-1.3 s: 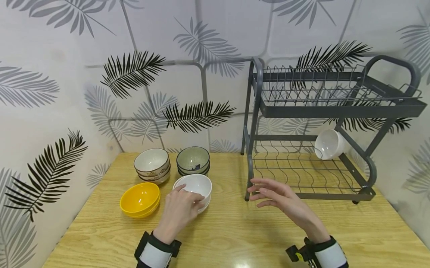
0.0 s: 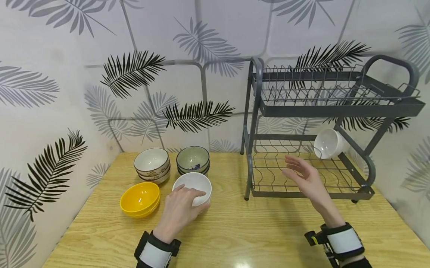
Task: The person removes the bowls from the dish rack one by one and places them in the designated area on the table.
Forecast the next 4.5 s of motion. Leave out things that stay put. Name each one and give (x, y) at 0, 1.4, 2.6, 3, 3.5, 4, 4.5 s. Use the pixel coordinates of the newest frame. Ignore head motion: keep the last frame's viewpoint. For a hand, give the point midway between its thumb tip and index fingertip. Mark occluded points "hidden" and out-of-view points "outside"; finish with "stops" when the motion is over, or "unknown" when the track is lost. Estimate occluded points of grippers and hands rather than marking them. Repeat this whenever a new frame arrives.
right hand: (280, 161) (311, 145) (312, 143) (316, 142) (322, 141) (323, 140) (321, 137)

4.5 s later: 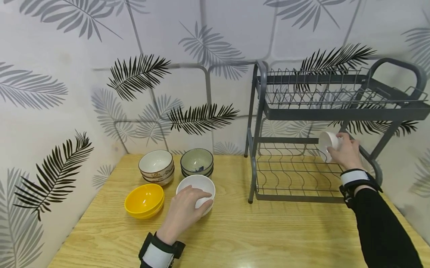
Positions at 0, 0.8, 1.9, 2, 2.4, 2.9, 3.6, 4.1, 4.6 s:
white ceramic bowl: (331, 146) (336, 143) (278, 172) (269, 178) (242, 195) (236, 195) (225, 193) (209, 186) (199, 187)
left hand: (214, 193) (214, 193) (221, 186) (225, 188) (237, 200) (236, 210) (228, 206) (218, 198) (211, 196)
right hand: (326, 140) (331, 137) (286, 158) (277, 162) (251, 174) (244, 175) (247, 172) (254, 170) (261, 167)

